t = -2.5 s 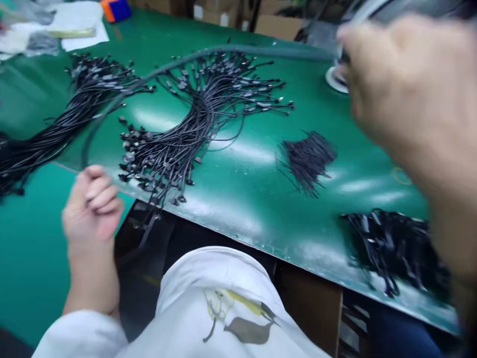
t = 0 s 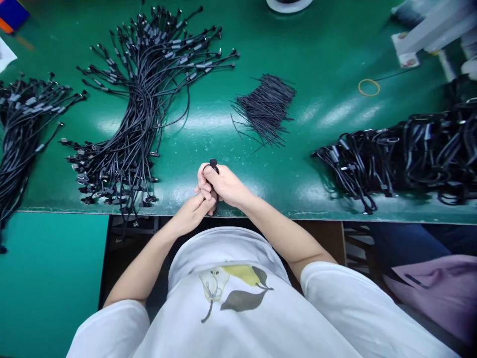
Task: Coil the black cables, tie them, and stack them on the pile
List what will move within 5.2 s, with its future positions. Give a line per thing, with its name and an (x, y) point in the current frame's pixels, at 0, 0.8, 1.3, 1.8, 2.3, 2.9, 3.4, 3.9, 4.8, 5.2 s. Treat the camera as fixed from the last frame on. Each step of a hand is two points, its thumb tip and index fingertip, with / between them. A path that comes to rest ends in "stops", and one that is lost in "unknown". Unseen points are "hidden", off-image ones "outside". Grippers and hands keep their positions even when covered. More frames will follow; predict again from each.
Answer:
black cable: (213, 181) (215, 186) (228, 189) (219, 173) (216, 171) (217, 169) (204, 199) (202, 169) (205, 172) (205, 174)
black twist tie: hidden hidden hidden hidden (292, 111) (205, 174) hidden hidden hidden hidden
left hand: (216, 198)/(213, 211) (217, 182)/(220, 194) (231, 192)/(230, 201) (220, 175)/(221, 184) (219, 174)/(225, 176) (211, 178)/(217, 176) (219, 186)/(213, 195) (202, 170)/(204, 170) (205, 181)/(220, 192) (215, 212)/(228, 210)
right hand: (204, 165)/(204, 185) (207, 159)/(210, 170) (219, 145)/(213, 164) (277, 121)/(274, 122) (300, 107)/(295, 112) (216, 186)/(220, 186) (217, 191)/(217, 187) (205, 175)/(211, 177) (211, 173)/(220, 183) (212, 171)/(222, 183)

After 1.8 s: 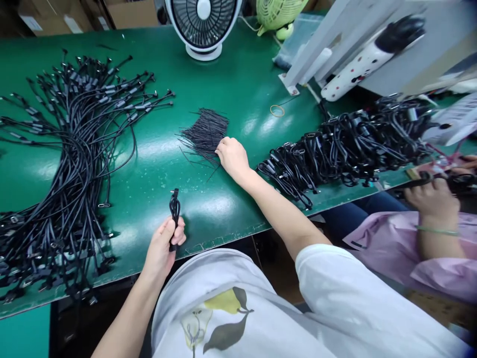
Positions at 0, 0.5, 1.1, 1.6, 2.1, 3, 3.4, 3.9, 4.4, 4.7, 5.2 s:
black cable: (174, 214) (171, 215) (170, 213) (165, 245) (156, 214) (159, 219) (158, 223) (152, 220) (157, 217) (161, 218) (169, 211)
black twist tie: hidden (226, 142) (159, 221) hidden hidden hidden hidden hidden hidden hidden hidden
left hand: (175, 217)/(180, 224) (173, 219)/(182, 215) (166, 223)/(174, 217) (176, 230)/(174, 238) (157, 215)/(159, 215) (157, 233)/(180, 233) (169, 272)/(189, 255) (160, 228)/(167, 217) (132, 229)/(140, 211) (145, 230)/(148, 216) (154, 216)/(160, 215)
right hand: (219, 148)/(218, 149) (231, 140)/(229, 143) (171, 234)/(177, 229) (177, 235)/(177, 229) (161, 219)/(169, 218) (164, 219)/(178, 224) (166, 216)/(180, 224) (163, 233)/(165, 223) (174, 221)/(177, 218) (173, 227)/(175, 233) (174, 216)/(179, 227)

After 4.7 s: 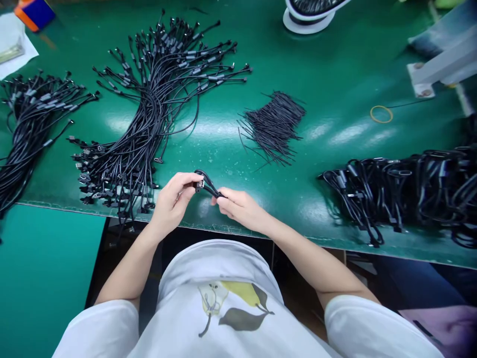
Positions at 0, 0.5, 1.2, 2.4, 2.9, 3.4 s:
black cable: (209, 186) (217, 183) (221, 184) hidden hidden hidden
left hand: (195, 190)/(200, 179) (204, 182)/(209, 182) (219, 189)/(217, 173) unknown
right hand: (216, 198)/(214, 206) (219, 190)/(218, 202) (218, 192)/(222, 187) outside/(466, 184) unknown

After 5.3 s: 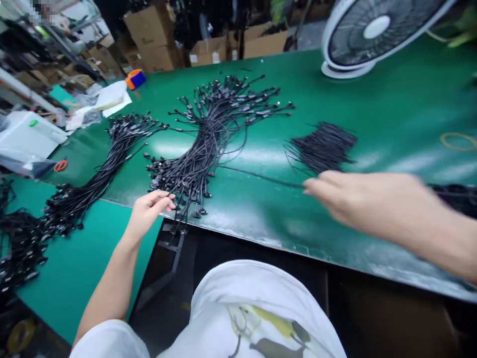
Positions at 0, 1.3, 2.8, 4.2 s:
black cable: (242, 173) (271, 193) (285, 210) (295, 205)
left hand: (172, 200)/(173, 200) (273, 190)/(273, 195) (290, 214)/(291, 226) (298, 211)/(290, 222)
right hand: (306, 207)/(303, 211) (284, 222)/(288, 227) (281, 185)/(284, 186) (299, 189)/(295, 190)

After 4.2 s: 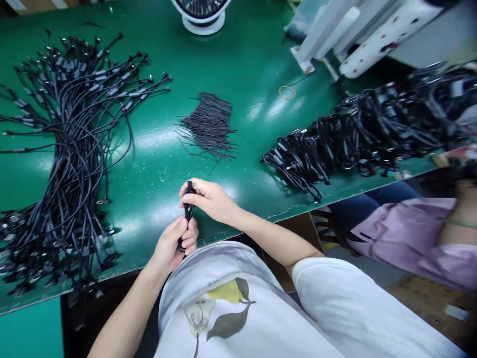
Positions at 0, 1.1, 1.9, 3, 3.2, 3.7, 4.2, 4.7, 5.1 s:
black cable: (187, 213) (187, 213) (180, 214) (174, 237) (175, 234) (185, 213) (177, 213) (184, 214) (165, 226)
left hand: (191, 219)/(191, 229) (188, 215)/(199, 216) (184, 217)/(190, 220) (181, 226)/(188, 226) (184, 225)/(192, 219) (184, 218)/(185, 199) (179, 222)/(177, 220) (162, 220)/(175, 218) (136, 257)/(163, 248)
right hand: (183, 196)/(183, 195) (196, 187)/(176, 178) (239, 147)/(237, 149) (185, 222)/(183, 228) (185, 226)/(183, 228) (188, 222)/(189, 218) (181, 206)/(185, 208) (170, 215)/(180, 218) (178, 217)/(179, 215)

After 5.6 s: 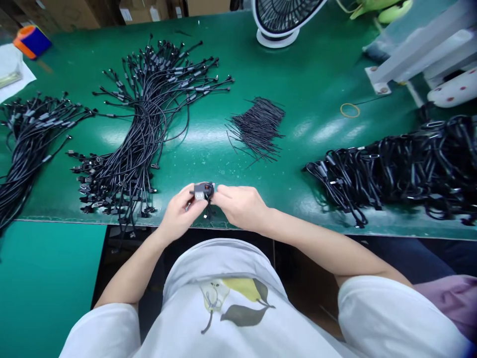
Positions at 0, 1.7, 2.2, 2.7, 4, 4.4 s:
black cable: (204, 192) (234, 179) outside hidden hidden hidden
black cable: hidden hidden hidden hidden (130, 196) (79, 110)
left hand: (204, 202)/(209, 192) (214, 190)/(233, 176) unknown
right hand: (217, 197)/(217, 204) (234, 195)/(234, 193) outside (252, 165)/(239, 158) (126, 174)/(147, 174) outside

